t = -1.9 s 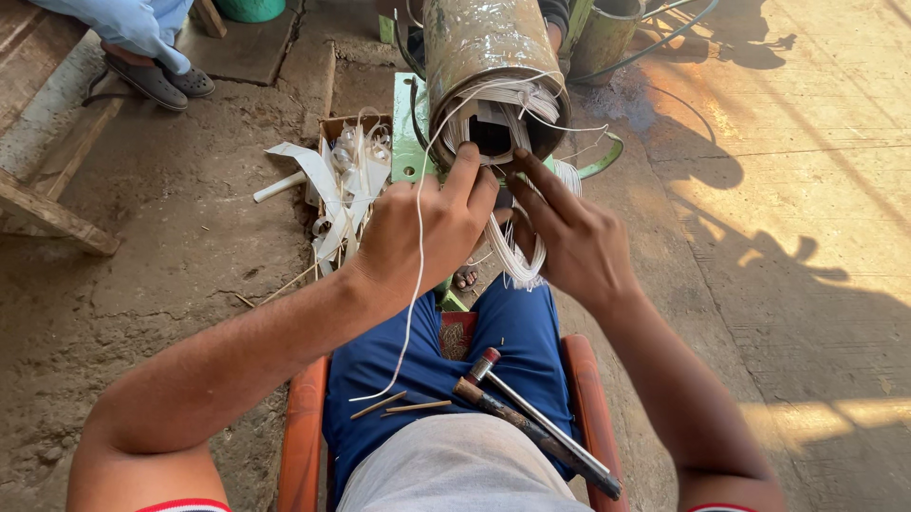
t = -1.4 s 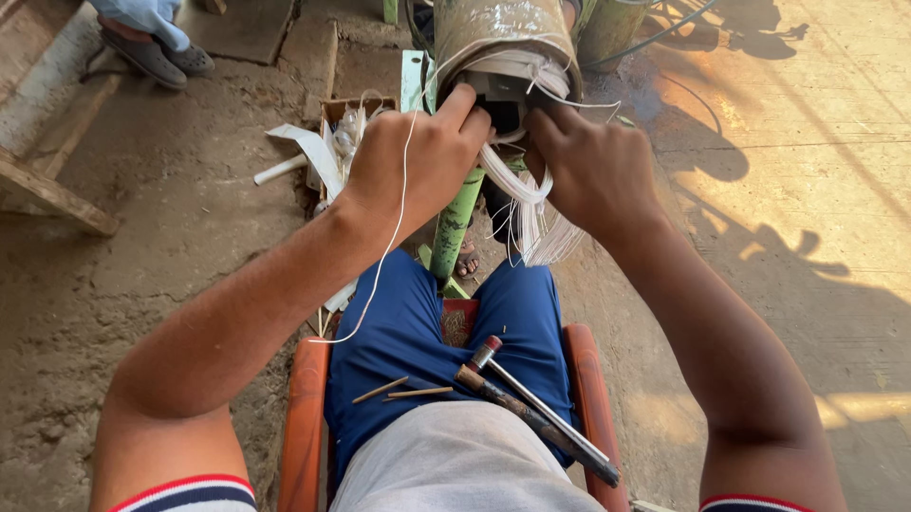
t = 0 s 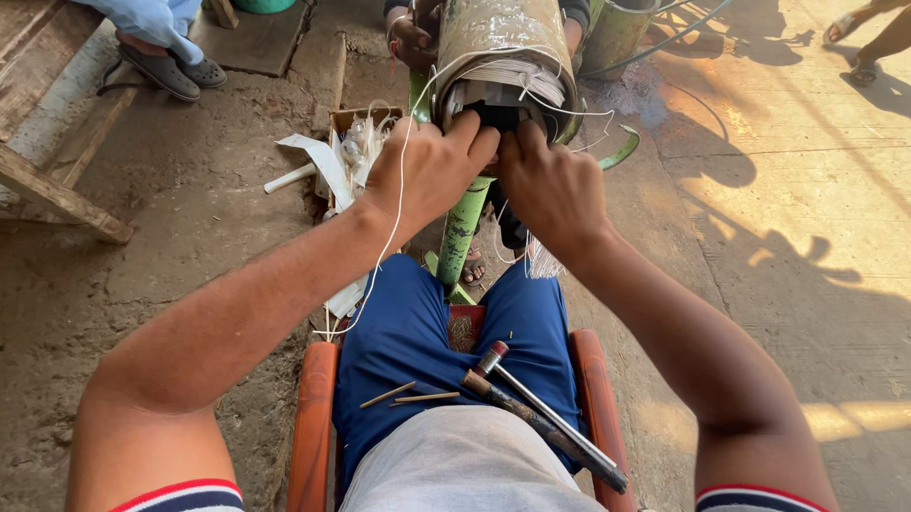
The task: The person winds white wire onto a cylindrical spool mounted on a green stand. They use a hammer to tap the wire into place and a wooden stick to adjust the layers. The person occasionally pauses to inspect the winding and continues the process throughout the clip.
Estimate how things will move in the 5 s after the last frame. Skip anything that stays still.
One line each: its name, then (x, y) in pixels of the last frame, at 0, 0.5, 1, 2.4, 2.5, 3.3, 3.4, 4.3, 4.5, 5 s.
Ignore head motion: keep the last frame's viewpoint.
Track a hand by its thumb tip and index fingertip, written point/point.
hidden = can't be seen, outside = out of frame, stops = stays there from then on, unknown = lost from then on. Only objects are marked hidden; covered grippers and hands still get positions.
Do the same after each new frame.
white wire coil: (498, 142) (519, 151) (499, 159) (498, 146) (498, 143) (521, 127) stops
left hand: (466, 149)/(462, 143) (499, 160)/(505, 142) (466, 156)/(473, 144) (470, 150)/(485, 127) (469, 159)/(485, 132) (471, 166)/(483, 135) (469, 168)/(483, 135) (474, 169)/(483, 134) (468, 168)/(479, 133) (460, 167)/(475, 136)
right hand: (499, 161)/(520, 152) (564, 158)/(549, 136) (514, 180)/(514, 155) (496, 165)/(501, 127) (492, 168)/(506, 131) (491, 184)/(501, 141) stops

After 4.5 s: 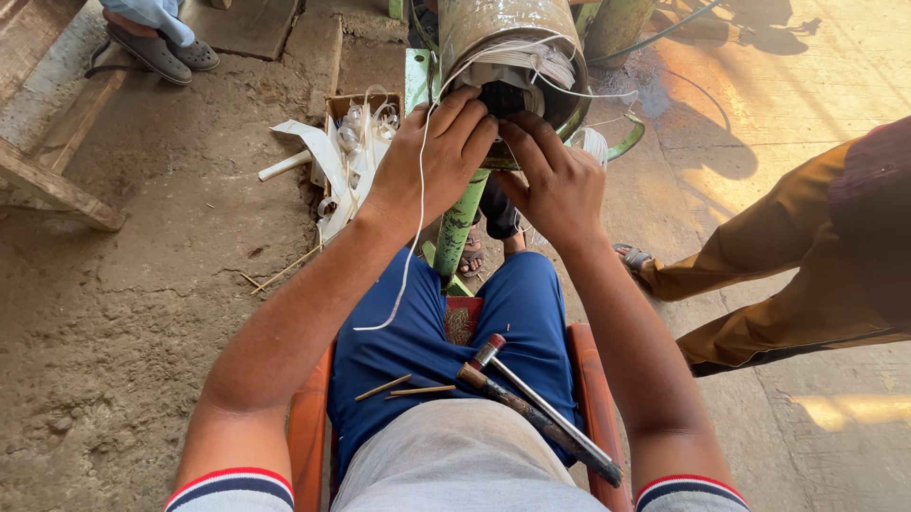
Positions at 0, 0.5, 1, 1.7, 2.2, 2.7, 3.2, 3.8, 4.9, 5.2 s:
red-tipped mallet hammer: (527, 391) (527, 391) (527, 391) (527, 391) (527, 391) (527, 391) (527, 391) (527, 391) (502, 360) (509, 371)
white wire coil: (530, 108) (529, 107) (533, 112) (503, 137) (504, 134) (505, 131) (506, 128) hidden hidden hidden
thin wooden stick: (423, 390) (423, 390) (423, 390) (423, 390) (423, 390) (411, 355) (533, 280) (528, 115) (534, 108) (534, 108)
left hand: (472, 152)/(484, 115) (464, 150)/(481, 118) (478, 154)/(488, 136) (477, 149)/(478, 139) (403, 240)/(414, 221) (387, 369)/(380, 358) (455, 324)/(458, 301) (563, 162)/(532, 98) (557, 169)/(531, 93) (550, 167)/(535, 90)
right hand: (497, 172)/(506, 124) (497, 171)/(506, 128) (498, 169)/(507, 136) (500, 160)/(512, 141) (499, 264)/(509, 252) (438, 360)/(434, 350) (581, 300)/(592, 294) (570, 150)/(568, 147) (515, 386)/(527, 376) (522, 373)/(529, 364)

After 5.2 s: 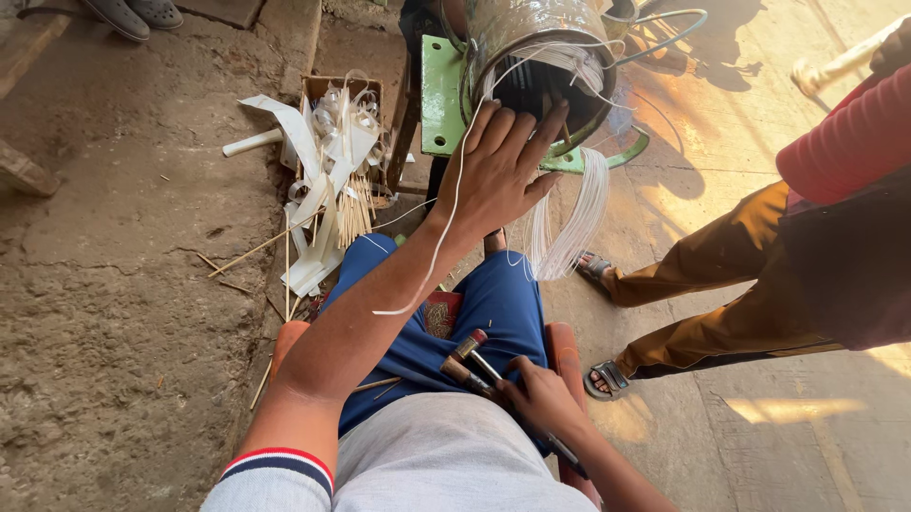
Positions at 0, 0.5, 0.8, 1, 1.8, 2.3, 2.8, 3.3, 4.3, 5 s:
red-tipped mallet hammer: (495, 375) (491, 373) (511, 345) (568, 311) (630, 291) (610, 176) (620, 258) (635, 217) (619, 249) (582, 132)
left hand: (557, 176)/(556, 99) (567, 176)/(576, 112) (569, 163)/(575, 116) (579, 167)/(568, 98) (544, 167)/(538, 108) (544, 166)/(537, 115) (539, 158)/(535, 114) (529, 150)/(535, 113) stops
right hand: (502, 378)/(508, 369) (507, 391)/(514, 379) (533, 373)/(538, 356) (582, 346)/(586, 314) (620, 232)/(639, 220) (624, 201)/(640, 192) (611, 212)/(636, 200) (629, 190)/(646, 194) (615, 197)/(636, 192) (613, 165)/(633, 175)

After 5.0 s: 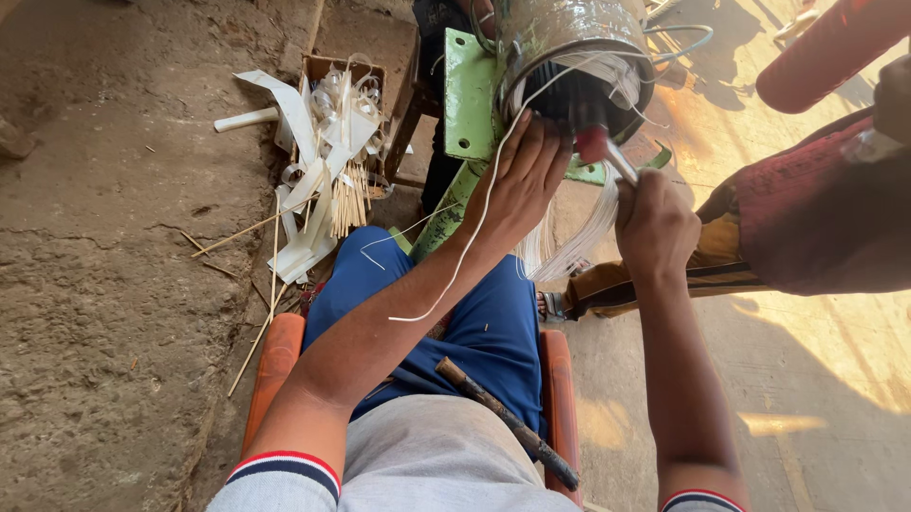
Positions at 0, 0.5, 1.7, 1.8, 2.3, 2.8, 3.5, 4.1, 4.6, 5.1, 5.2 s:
red-tipped mallet hammer: (605, 148) (588, 183) (514, 359) (513, 360) (505, 394) (601, 400) (601, 400) (601, 400) (601, 400) (512, 389) (508, 388)
thin wooden stick: (380, 367) (380, 367) (380, 367) (380, 367) (378, 358) (584, 321) (776, 181) hidden hidden hidden hidden
left hand: (547, 166)/(559, 125) (545, 169)/(556, 130) (386, 302)/(390, 284) (361, 313)/(361, 300) (359, 367)/(352, 358) (469, 325)/(485, 308) (472, 171)/(531, 162) (548, 91)/(575, 22) (538, 91)/(569, 30) (527, 228)/(546, 194) (530, 233)/(557, 184)
right hand: (630, 184)/(648, 196) (619, 210)/(637, 208) (520, 380)/(524, 356) (519, 394)/(521, 365) (511, 417)/(520, 402) (525, 324)/(533, 307) (611, 212)/(632, 217) (527, 156)/(538, 149) (527, 139)/(551, 110) (519, 420)/(525, 398) (522, 421)/(525, 404)

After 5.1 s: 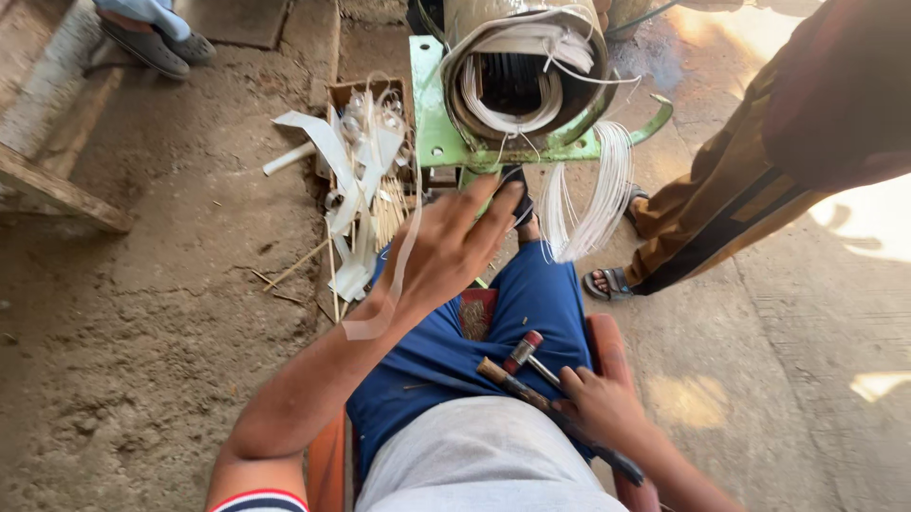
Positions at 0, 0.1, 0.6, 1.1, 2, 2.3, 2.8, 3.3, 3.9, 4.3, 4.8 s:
red-tipped mallet hammer: (545, 373) (544, 372) (571, 317) (518, 217) (540, 201) (519, 168) (519, 105) (508, 353) (511, 362) (537, 354) (572, 330)
cylindrical metal motor housing on green swivel plate: (525, 54) (525, 54) (525, 54) (525, 54) (525, 54) (525, 54) (525, 54) (525, 54) (525, 50) (485, 44) (501, 72)
white wire coil: (511, 121) (511, 121) (511, 121) (511, 121) (511, 121) (511, 121) (511, 121) (511, 121) (517, 132) (502, 142) (469, 162)
left hand: (506, 215)/(507, 180) (514, 218)/(522, 166) (490, 187)/(514, 129) (507, 187)/(516, 135) (509, 198)/(530, 146) (514, 203)/(534, 152) (508, 193)/(523, 140) (375, 41)/(378, 20) outside (377, 86)/(356, 53) (541, 226)/(529, 181)
right hand: (560, 402)/(565, 380) (565, 403)/(566, 385) (615, 287)/(609, 270) (588, 185)/(568, 186) (588, 172)/(569, 171) (589, 162)/(562, 153) (597, 157)/(565, 116) (551, 378)/(541, 353) (537, 386)/(531, 359) (559, 378)/(555, 349) (588, 376)/(592, 328)

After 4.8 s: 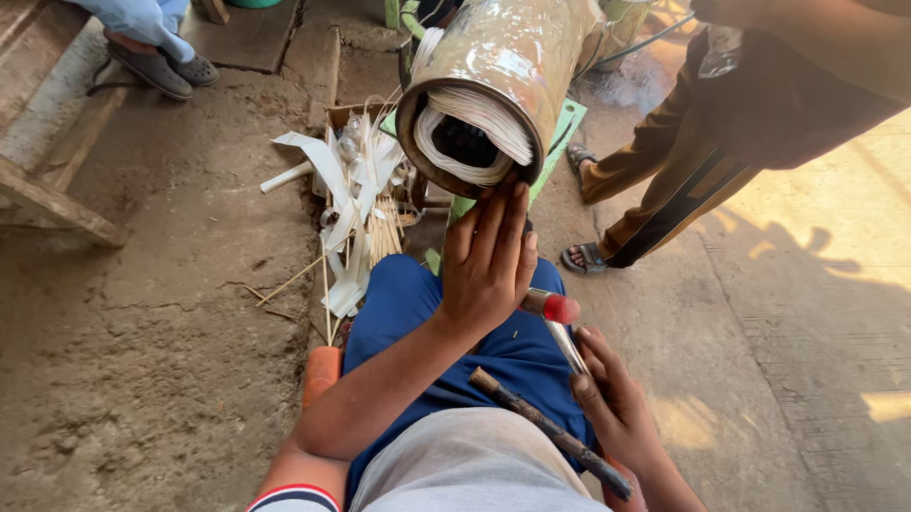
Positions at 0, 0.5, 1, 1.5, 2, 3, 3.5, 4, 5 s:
red-tipped mallet hammer: (562, 336) (688, 311) (561, 215) (556, 193) (573, 217) (598, 245) (559, 258) (599, 276) (687, 265)
cylindrical metal motor housing on green swivel plate: (494, 85) (502, 96) (510, 84) (518, 78) (515, 82) (509, 78) (509, 78) (509, 72) (475, 55)
white wire coil: (463, 168) (475, 162) (475, 162) (475, 162) (475, 162) (475, 162) (475, 162) (475, 162) (543, 128)
left hand: (532, 233)/(520, 188) (437, 135)/(413, 87) (462, 142)/(438, 94) (469, 144)/(446, 99) (438, 158)/(444, 106) (503, 184)/(505, 161) (499, 181)/(489, 166) (567, 184)/(526, 157) (375, 47)/(361, 45)
right hand: (578, 382)/(582, 335) (665, 353)/(680, 315) (577, 266)/(563, 218) (581, 282)/(582, 235) (563, 260)/(571, 231) (598, 318)/(616, 290) (578, 271)/(566, 254) (610, 326)/(619, 304) (662, 319)/(691, 294)

